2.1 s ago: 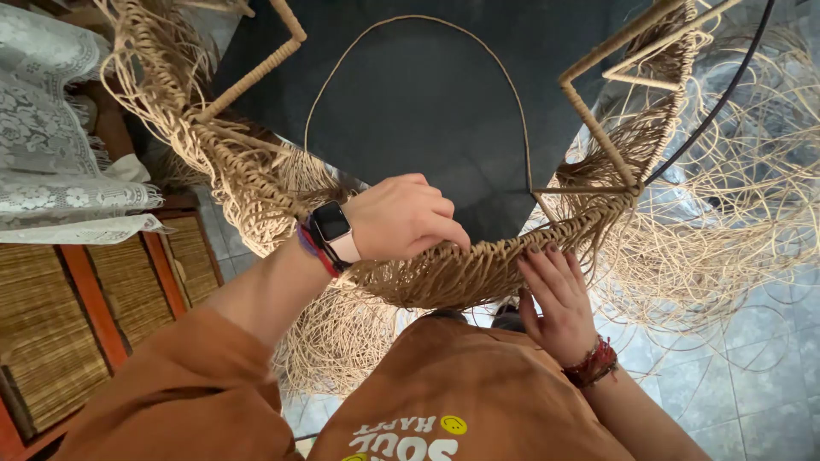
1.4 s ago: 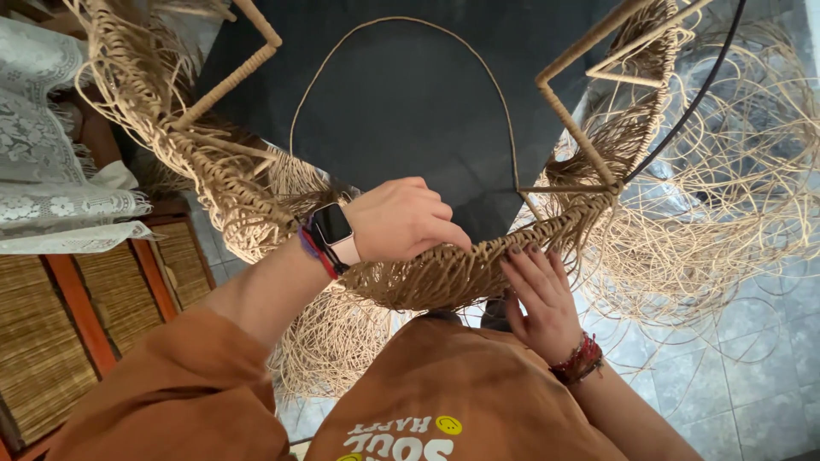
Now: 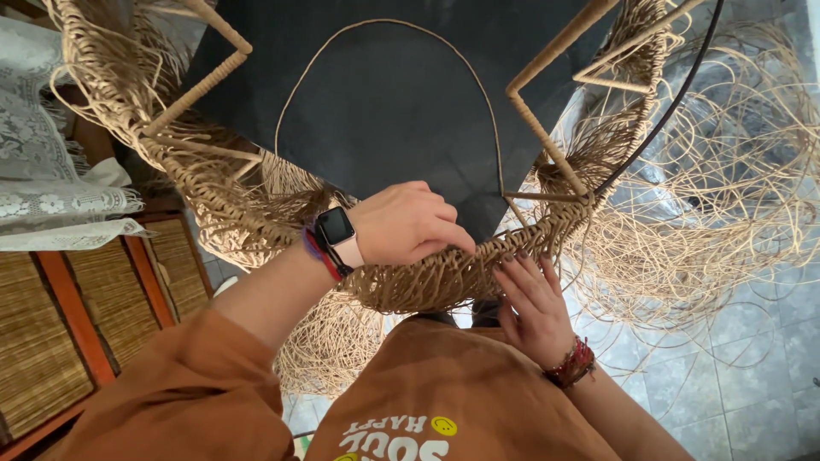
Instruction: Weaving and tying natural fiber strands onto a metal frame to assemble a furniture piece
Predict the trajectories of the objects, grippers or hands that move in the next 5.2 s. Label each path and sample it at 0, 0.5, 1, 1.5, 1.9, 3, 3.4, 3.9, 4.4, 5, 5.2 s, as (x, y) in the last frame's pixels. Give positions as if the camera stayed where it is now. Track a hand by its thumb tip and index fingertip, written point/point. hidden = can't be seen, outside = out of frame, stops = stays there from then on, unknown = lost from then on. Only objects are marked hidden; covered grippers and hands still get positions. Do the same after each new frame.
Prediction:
left hand: (451, 242)/(471, 247) (462, 234)/(486, 245) (477, 234)/(496, 241) (491, 230)/(501, 238) (500, 240)/(503, 244) (504, 230)/(509, 236) (511, 229)/(515, 232) (527, 220)/(532, 223) (533, 215)/(542, 221) (530, 215)/(547, 220) (530, 210)/(552, 220)
right hand: (506, 297)/(494, 272) (506, 297)/(494, 273) (507, 297)/(494, 275) (524, 293)/(516, 267) stops

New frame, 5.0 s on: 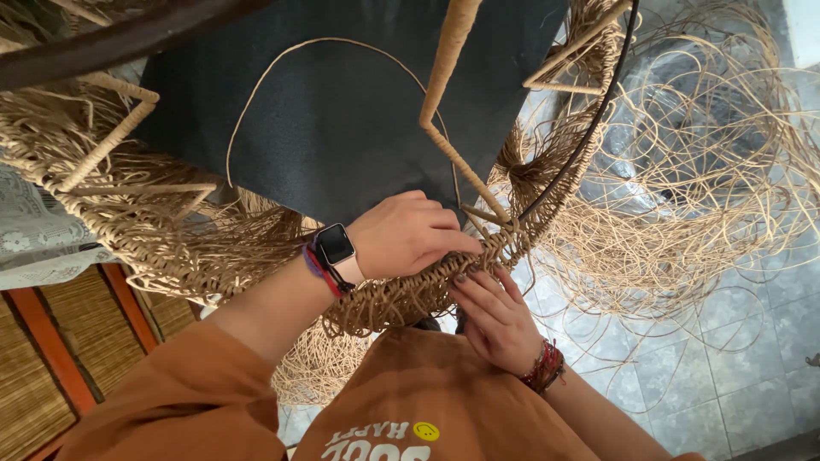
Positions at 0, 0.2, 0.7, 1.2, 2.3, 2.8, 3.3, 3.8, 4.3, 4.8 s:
single tan fiber strand: (343, 40) (343, 40) (343, 40) (343, 40) (343, 40) (343, 40) (343, 40) (343, 40) (447, 14) (560, 169)
left hand: (455, 244)/(473, 248) (454, 240)/(478, 248) (453, 242)/(480, 245) (465, 243)/(514, 238) (498, 383)/(500, 371) (411, 393)/(396, 382) (367, 362)/(365, 335) (522, 324)/(538, 318) (579, 270)/(586, 255) (589, 280)/(583, 257)
right hand: (468, 314)/(451, 292) (469, 313)/(451, 292) (468, 313)/(450, 292) (466, 317)/(450, 292) (491, 259)/(479, 212) (479, 240)/(471, 200) (504, 236)/(507, 235) (467, 147)/(458, 138) (470, 161)/(472, 159) (558, 213)/(566, 229)

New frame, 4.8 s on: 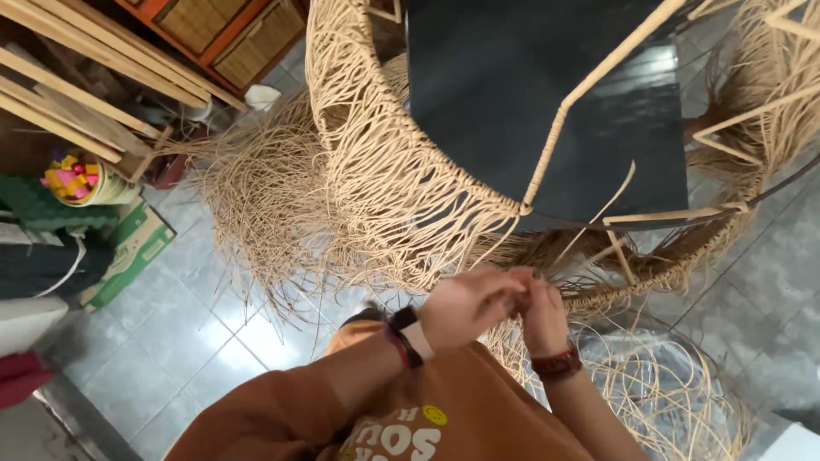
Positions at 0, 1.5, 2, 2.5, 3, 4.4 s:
single tan fiber strand: (570, 246) (358, 225) (368, 242) (332, 220) hidden outside
bundle of long tan fiber strands: (442, 230) (442, 230) (449, 210) (465, 237) (460, 210) (403, 292)
left hand: (504, 303)/(521, 285) (348, 115)/(355, 87) (358, 169)/(365, 99) (360, 245)/(383, 205) (383, 210)/(380, 167) (305, 456)/(337, 425)
right hand: (533, 271)/(523, 287) (454, 244)/(477, 237) (459, 260)/(485, 251) (394, 238)/(408, 230) (384, 221)/(399, 215) (376, 434)/(371, 423)

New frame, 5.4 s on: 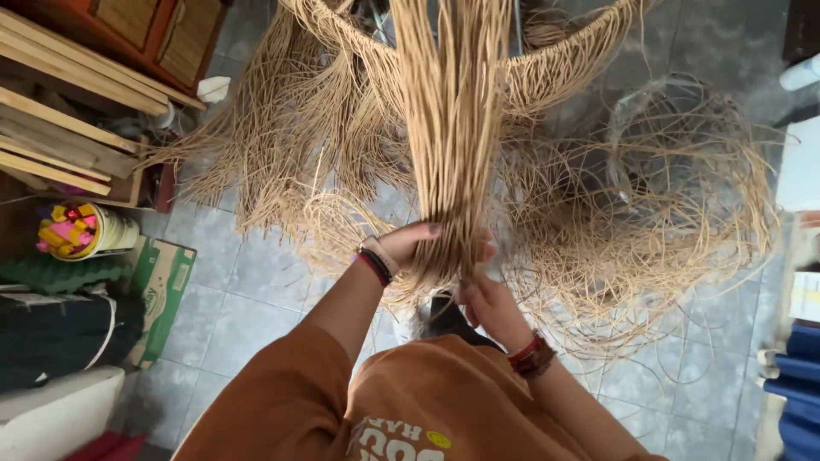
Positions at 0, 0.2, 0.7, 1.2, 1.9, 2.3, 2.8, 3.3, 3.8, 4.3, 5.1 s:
single tan fiber strand: (461, 295) (484, 305) (501, 354) (595, 347) outside (502, 452) outside outside outside outside outside
bundle of long tan fiber strands: (451, 147) (459, 171) (462, 227) (479, 265) (484, 336) (456, 325) (399, 386) (414, 418) (422, 432) (439, 411) (443, 392)
left hand: (443, 225)/(472, 228) (439, 242)/(510, 232) (449, 312)/(514, 287) (480, 362)/(517, 338) (493, 458)/(543, 412) (473, 418)/(477, 381) (433, 452)/(435, 416) outside outside outside outside
right hand: (464, 284)/(459, 305) (479, 302)/(473, 321) (507, 351)/(492, 354) (589, 376)/(576, 372) (582, 406)/(568, 352) (489, 454)/(493, 436) outside outside outside (468, 443)/(465, 433) (442, 435)/(439, 427)

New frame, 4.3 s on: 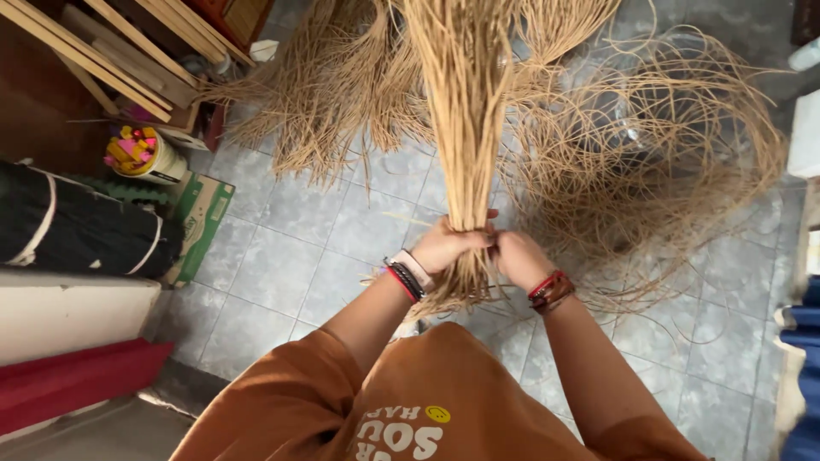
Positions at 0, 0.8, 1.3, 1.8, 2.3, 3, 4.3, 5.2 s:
single tan fiber strand: (495, 266) (521, 297) (533, 284) (517, 273) (495, 278) (494, 246) (501, 294) (487, 270)
bundle of long tan fiber strands: (469, 147) (471, 162) (464, 164) (449, 156) (415, 151) (467, 160) (498, 189) (460, 193)
left hand: (496, 239)/(494, 222) (502, 228)/(488, 221) (491, 234)/(488, 215) (471, 232)/(471, 214) (437, 222)/(437, 204) (502, 246)/(493, 235) (511, 295)/(500, 270) (460, 293)/(440, 301)
right hand: (488, 243)/(485, 244) (464, 249)/(462, 245) (502, 255)/(503, 248) (494, 256)/(495, 247) (548, 254)/(549, 241) (492, 255)/(503, 266) (483, 299)/(476, 274) (501, 274)/(498, 272)

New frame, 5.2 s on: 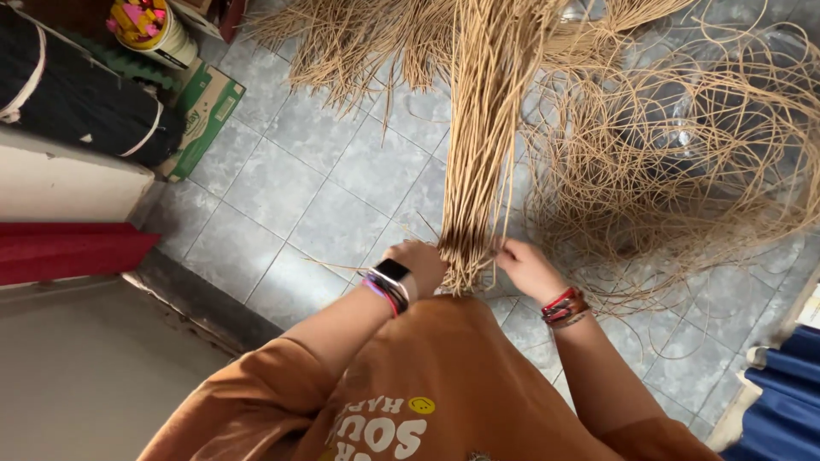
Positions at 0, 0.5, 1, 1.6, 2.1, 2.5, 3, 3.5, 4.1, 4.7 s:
single tan fiber strand: (484, 250) (478, 252) (505, 231) (514, 223) (497, 237) (485, 238) (488, 227) (493, 228) (508, 225) (513, 196)
bundle of long tan fiber strands: (478, 160) (501, 156) (499, 151) (518, 138) (500, 132) (486, 134) (487, 133) (495, 135) (507, 132) (502, 116)
left hand: (450, 266)/(427, 268) (486, 228)/(505, 240) (501, 247)/(501, 271) (509, 249)/(503, 251) (494, 228)/(495, 234) (486, 239)/(483, 243) (497, 249)/(482, 254) (440, 176)/(436, 218) (449, 220)/(434, 213) (471, 208)/(465, 214)
right hand: (497, 259)/(495, 255) (484, 256)/(477, 249) (492, 217)/(495, 229) (523, 228)/(513, 234) (504, 256)/(502, 253) (494, 254)/(487, 248) (501, 238)/(493, 234) (534, 225)/(531, 214) (599, 234)/(594, 225) (594, 234)/(587, 241)

